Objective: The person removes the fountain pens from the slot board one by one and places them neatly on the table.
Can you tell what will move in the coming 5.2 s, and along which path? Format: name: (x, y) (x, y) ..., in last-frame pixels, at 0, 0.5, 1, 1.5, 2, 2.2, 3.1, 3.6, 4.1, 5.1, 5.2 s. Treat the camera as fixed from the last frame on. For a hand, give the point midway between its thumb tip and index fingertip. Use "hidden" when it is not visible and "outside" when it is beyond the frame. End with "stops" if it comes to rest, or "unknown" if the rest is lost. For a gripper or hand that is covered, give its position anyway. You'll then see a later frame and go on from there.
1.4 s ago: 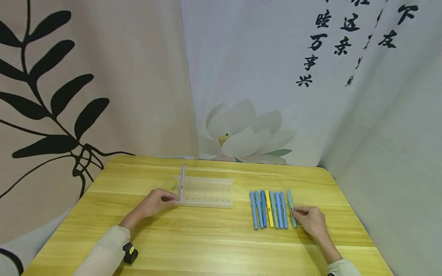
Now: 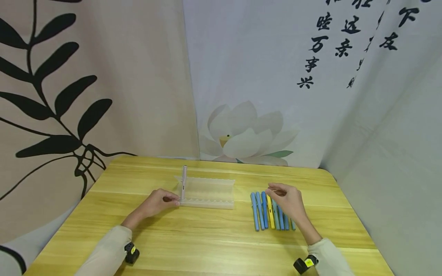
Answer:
pale lilac fountain pen: (184, 184) (184, 184) (184, 184) (184, 184) (184, 184) (183, 185) (183, 180) (188, 179) (200, 180) (229, 182) (233, 183)
right hand: (262, 188) (237, 187) (212, 187) (192, 189) (184, 188) (181, 188) (178, 185) (183, 183) (194, 183) (223, 187) (227, 187)

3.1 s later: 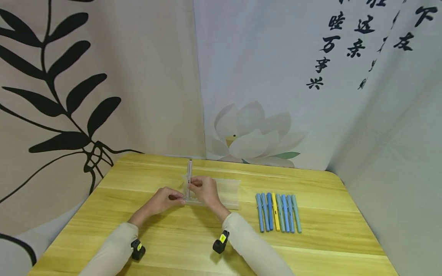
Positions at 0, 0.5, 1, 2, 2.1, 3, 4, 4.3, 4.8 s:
pale lilac fountain pen: (189, 179) (194, 178) (206, 179) (235, 183) (239, 183) (271, 188) (300, 197) (304, 202) (305, 209)
right hand: (184, 183) (189, 181) (200, 183) (229, 187) (233, 187) (265, 191) (296, 200) (299, 205) (301, 212)

